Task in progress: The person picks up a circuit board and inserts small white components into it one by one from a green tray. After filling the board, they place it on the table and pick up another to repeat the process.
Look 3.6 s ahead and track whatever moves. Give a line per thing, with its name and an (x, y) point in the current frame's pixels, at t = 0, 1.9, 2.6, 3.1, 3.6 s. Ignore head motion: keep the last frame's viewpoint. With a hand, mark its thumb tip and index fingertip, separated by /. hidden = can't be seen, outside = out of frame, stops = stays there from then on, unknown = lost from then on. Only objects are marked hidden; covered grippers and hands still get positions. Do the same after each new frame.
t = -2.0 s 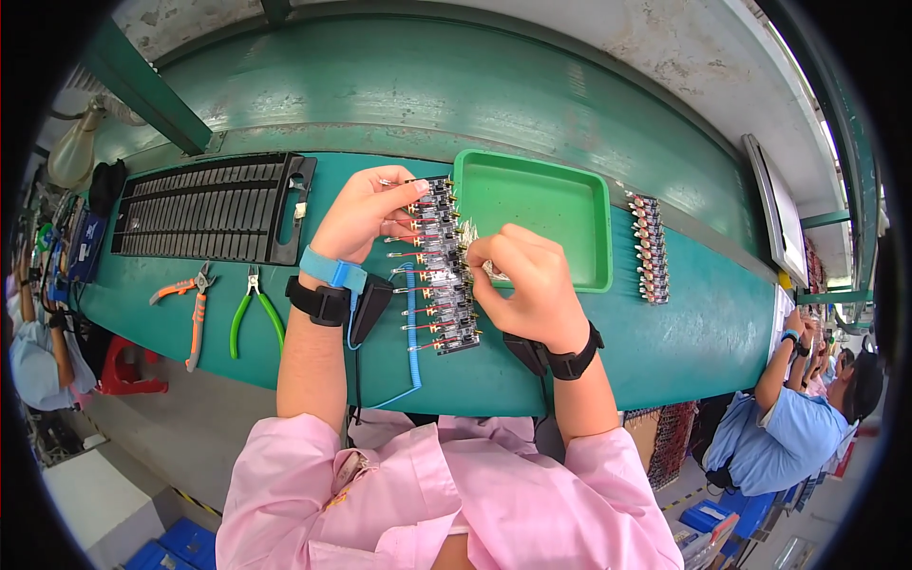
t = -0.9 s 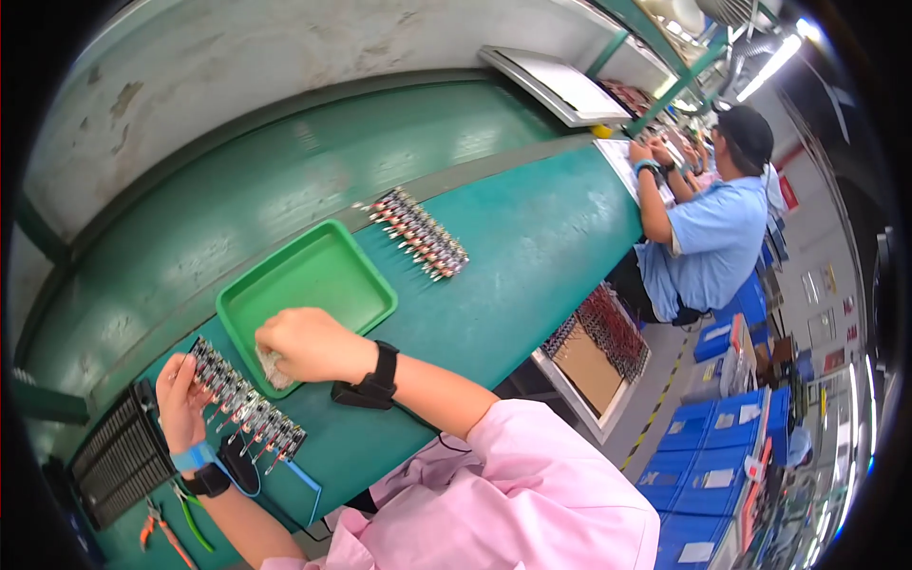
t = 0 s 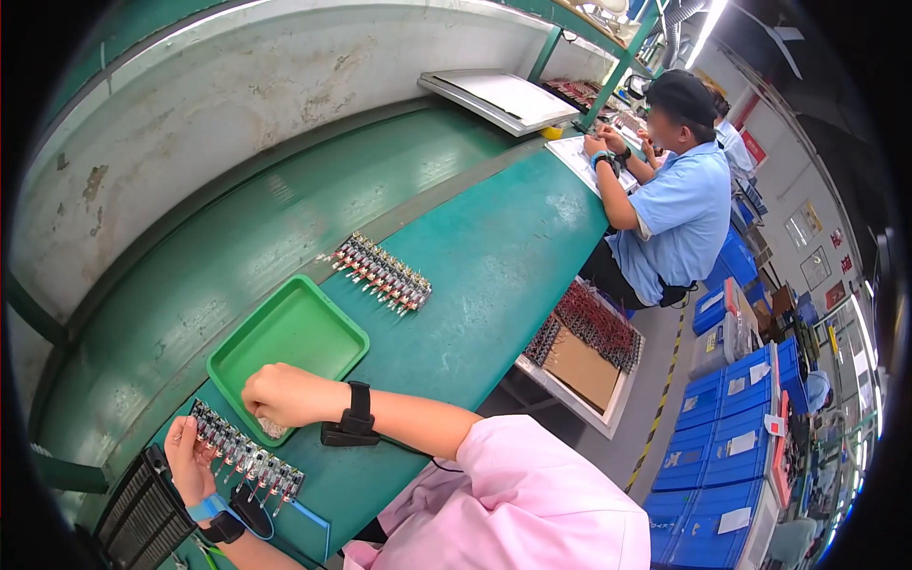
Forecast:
left hand: (187, 416)/(191, 425) (198, 410)/(205, 417) stops

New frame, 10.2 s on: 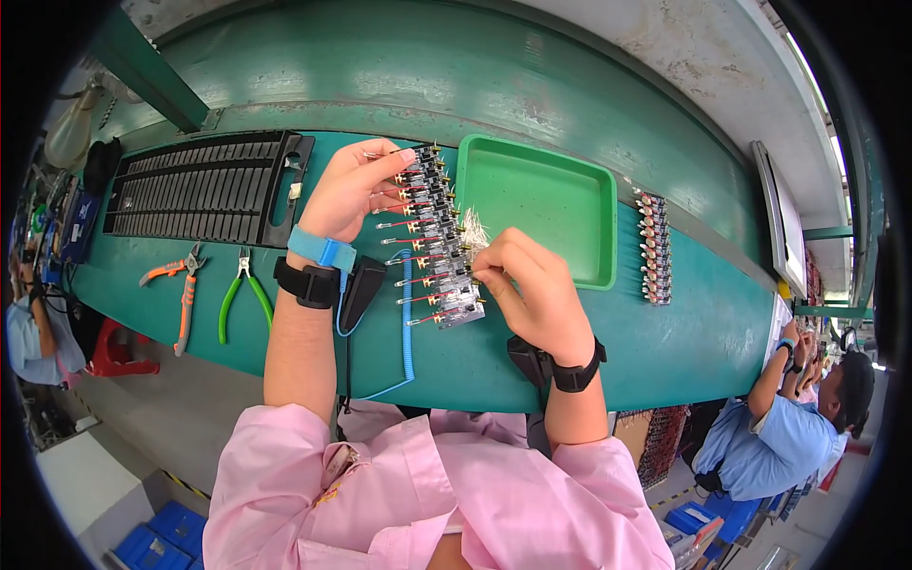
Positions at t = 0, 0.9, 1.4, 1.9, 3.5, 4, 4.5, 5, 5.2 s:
circuit board strip with red wires: (439, 237) (434, 231) (434, 225) hidden (432, 218) (433, 220) (436, 222) (431, 232) (430, 238)
right hand: (492, 270)/(491, 264) (499, 247)/(502, 244) (504, 256)/(505, 253) (497, 258)/(500, 254) (510, 272)/(514, 269) (508, 265)/(510, 262) (498, 268)/(501, 264) (489, 280)/(490, 278) (481, 294)/(481, 290)

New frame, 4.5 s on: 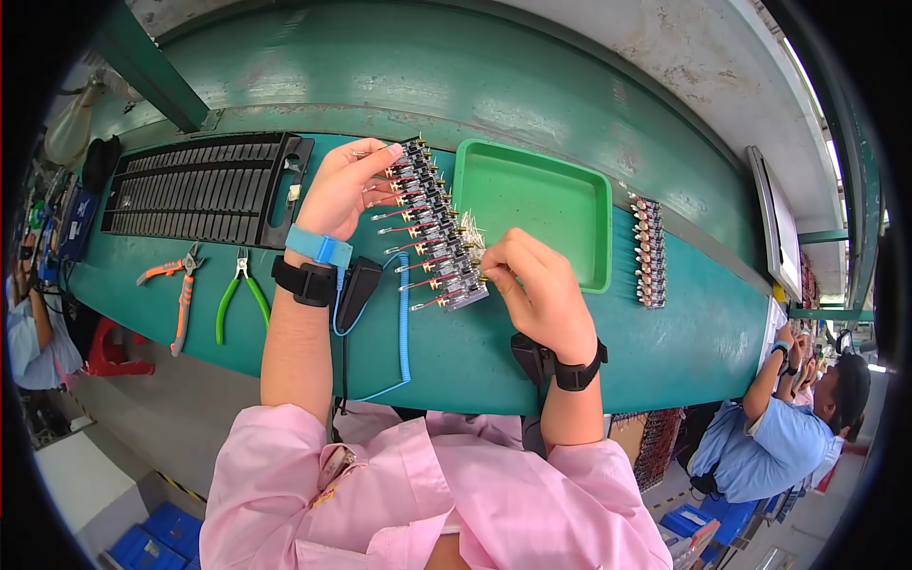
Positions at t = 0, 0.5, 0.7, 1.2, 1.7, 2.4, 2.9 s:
circuit board strip with red wires: (433, 225) (429, 234) (427, 241) (433, 204) (450, 181) (473, 176) (652, 241)
left hand: (397, 146)/(397, 159) (401, 149)/(402, 161) (405, 154)/(406, 164) (378, 134)/(381, 145) (381, 128)/(385, 138) (391, 125)/(410, 133) (378, 133)/(401, 138)
right hand: (495, 270)/(498, 266) (486, 282)/(486, 280) (478, 296)/(478, 292) (510, 243)/(509, 237) (517, 229)/(511, 235) (533, 237)/(530, 245) (653, 302)/(649, 300)

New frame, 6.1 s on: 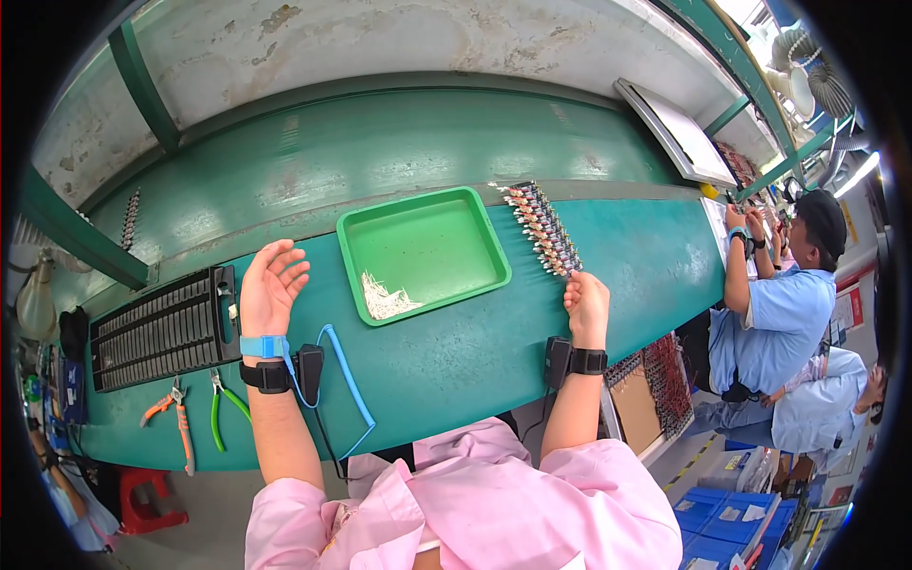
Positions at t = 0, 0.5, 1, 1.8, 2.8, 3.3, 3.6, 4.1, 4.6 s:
circuit board strip with red wires: (131, 219) (131, 219) (131, 219) (131, 219) (131, 219) (131, 219) (131, 219) (175, 189) (175, 182)
right hand: (578, 271)/(573, 277) (575, 269)/(569, 276) (575, 270)/(569, 277) (568, 256)/(570, 264) (423, 261)/(431, 265) (419, 273)/(426, 277) (416, 284)/(421, 287) (413, 298)/(419, 299) (413, 301)/(419, 302)

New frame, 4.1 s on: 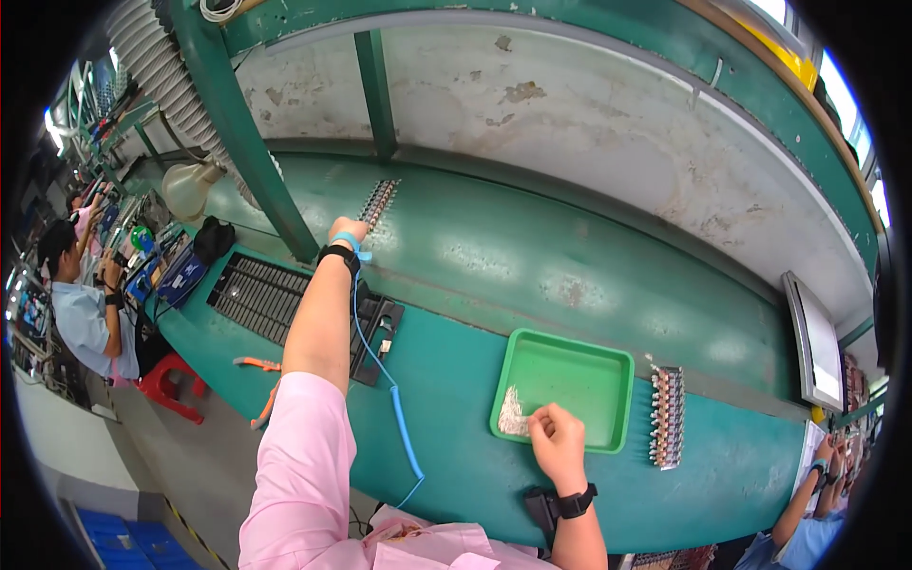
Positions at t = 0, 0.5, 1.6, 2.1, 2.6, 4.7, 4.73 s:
circuit board strip with red wires: (376, 205) (380, 200) (398, 198) (507, 334) (522, 433) (481, 447) (482, 447)
black slotted rack: (285, 308) (285, 308) (285, 308) (296, 307) (314, 311) stops
left hand: (364, 225)/(352, 228) (371, 224)/(358, 222) (387, 211)/(385, 211) (430, 277)/(435, 258) (461, 336)/(471, 319) (494, 377)/(495, 371) (495, 379)/(496, 373)
right hand: (532, 420)/(536, 424) (530, 423)/(534, 426) (531, 418)/(534, 421) (540, 405)/(539, 408) (553, 408)/(551, 398) (534, 402)/(535, 400) (534, 402)/(535, 400)

